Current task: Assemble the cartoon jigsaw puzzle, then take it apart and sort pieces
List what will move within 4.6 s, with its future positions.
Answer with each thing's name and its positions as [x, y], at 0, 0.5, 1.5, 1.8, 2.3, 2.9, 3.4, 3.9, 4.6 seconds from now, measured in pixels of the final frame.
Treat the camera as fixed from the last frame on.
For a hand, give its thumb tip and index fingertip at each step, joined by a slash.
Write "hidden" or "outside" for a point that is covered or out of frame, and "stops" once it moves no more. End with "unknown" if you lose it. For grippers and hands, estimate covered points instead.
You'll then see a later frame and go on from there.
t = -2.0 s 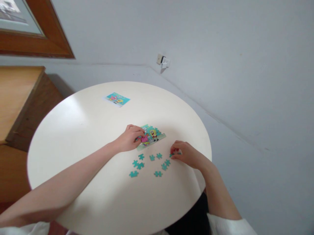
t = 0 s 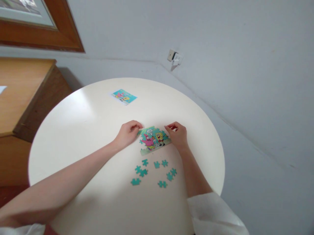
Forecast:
teal jigsaw piece: [166, 128] [158, 127] [147, 132] [147, 133] [145, 136] [142, 142] [143, 142] [142, 140] hidden
left hand: [137, 129]/[142, 130] [136, 129]/[142, 130] [146, 133]/[146, 132] [147, 136]/[147, 135] [142, 132]/[142, 132] [141, 133]/[141, 132] [141, 133]/[141, 132] [141, 132]/[142, 132] [137, 126]/[138, 125]
right hand: [165, 125]/[167, 128] [160, 128]/[158, 128] [147, 136]/[148, 132] [147, 135]/[148, 130] [145, 139]/[143, 137] [145, 144]/[141, 145] [145, 144]/[142, 145] [145, 145]/[143, 144] [149, 130]/[150, 118]

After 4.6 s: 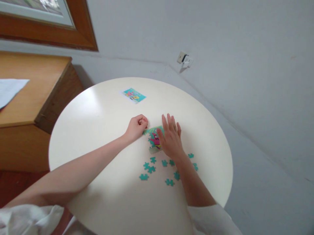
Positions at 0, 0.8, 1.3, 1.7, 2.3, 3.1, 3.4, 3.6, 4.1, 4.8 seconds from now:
teal jigsaw piece: [191, 156] [191, 156] [191, 156] [191, 157] [174, 162] [161, 161] stops
teal jigsaw piece: [195, 167] [195, 167] [195, 167] [194, 164] [171, 185] stops
left hand: [146, 124]/[147, 124] [147, 123]/[147, 124] [147, 123]/[148, 123] [146, 120]/[146, 120] [144, 119]/[145, 118] [143, 116]/[142, 116] [142, 114]/[141, 119] [142, 114]/[141, 122] [139, 142]/[139, 144] [146, 180]/[141, 164]
right hand: [158, 129]/[160, 118] [181, 130]/[180, 123] [197, 162]/[193, 153] [194, 164]/[189, 156] [171, 179]/[175, 155] [168, 150]/[162, 135] [166, 120]/[163, 113] [167, 123]/[163, 115] [166, 122]/[162, 116] [165, 121]/[161, 118]

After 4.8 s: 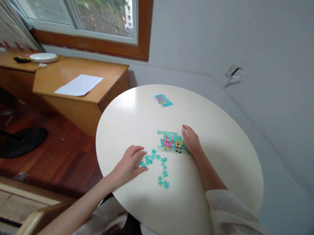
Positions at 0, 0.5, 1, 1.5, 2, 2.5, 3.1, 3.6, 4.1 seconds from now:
left hand: [146, 168]/[147, 154] [145, 165]/[146, 156] [144, 162]/[146, 155] [139, 154]/[141, 153] [144, 163]/[149, 155] [146, 164]/[149, 160] [146, 164]/[148, 162] [145, 164]/[148, 164] [146, 165]/[148, 168]
right hand: [183, 130]/[181, 126] [183, 129]/[180, 128] [184, 129]/[181, 128] [184, 130]/[180, 129] [184, 131]/[180, 129] [184, 131]/[180, 130] [184, 131]/[180, 130] [184, 130]/[181, 130] [190, 128]/[185, 128]

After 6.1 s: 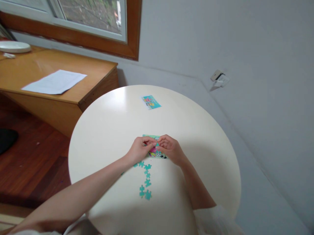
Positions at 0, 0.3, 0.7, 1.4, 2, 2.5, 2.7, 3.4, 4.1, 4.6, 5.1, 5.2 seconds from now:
teal jigsaw piece: [157, 144] [161, 143] [173, 146] [174, 151] stops
left hand: [158, 143]/[158, 145] [156, 143]/[157, 144] [156, 149]/[159, 149] [164, 168]/[168, 159] [164, 170]/[167, 160] [163, 170]/[167, 160] [163, 170]/[167, 160] [164, 169]/[167, 160] [161, 156]/[165, 151] [151, 140]/[150, 141] [146, 135]/[142, 138] [143, 131]/[140, 134]
right hand: [155, 148]/[158, 143] [161, 145]/[159, 144] [173, 146]/[175, 146] [174, 151]/[174, 151] [173, 151]/[173, 151] [172, 150]/[173, 151] [172, 150]/[173, 151] [175, 145]/[177, 146] [186, 134]/[186, 138] [188, 133]/[188, 139] [190, 132]/[189, 138] [190, 131]/[189, 138]

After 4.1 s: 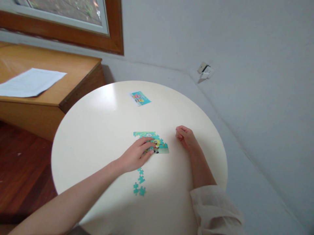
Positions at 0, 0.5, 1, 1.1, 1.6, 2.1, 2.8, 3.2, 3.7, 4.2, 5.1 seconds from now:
left hand: [153, 151]/[157, 146] [142, 137]/[141, 138] [136, 133]/[132, 136] [132, 129]/[129, 132] [131, 131]/[124, 135] [134, 128]/[127, 132] [141, 131]/[127, 136] [131, 127]/[127, 136] [122, 117]/[123, 138] [135, 131]/[132, 134] [129, 156]/[131, 155]
right hand: [176, 128]/[177, 131] [177, 126]/[179, 131] [179, 125]/[179, 131] [179, 124]/[179, 131] [179, 125]/[180, 131] [179, 126]/[181, 132] [179, 126]/[182, 133] [179, 126]/[181, 132] [179, 126]/[183, 133] [179, 126]/[183, 133] [178, 126]/[179, 131]

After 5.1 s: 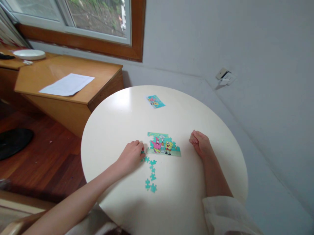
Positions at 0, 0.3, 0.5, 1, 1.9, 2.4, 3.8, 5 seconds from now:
teal jigsaw piece: [143, 153] [143, 153] [144, 153] [144, 153] [143, 145] [141, 144] [141, 144] [149, 142]
left hand: [143, 154]/[144, 153] [142, 153]/[144, 154] [141, 153]/[144, 153] [142, 154]/[145, 154] [144, 146]/[145, 144] [144, 144]/[142, 143] [143, 146]/[144, 142] [146, 144]/[149, 146]

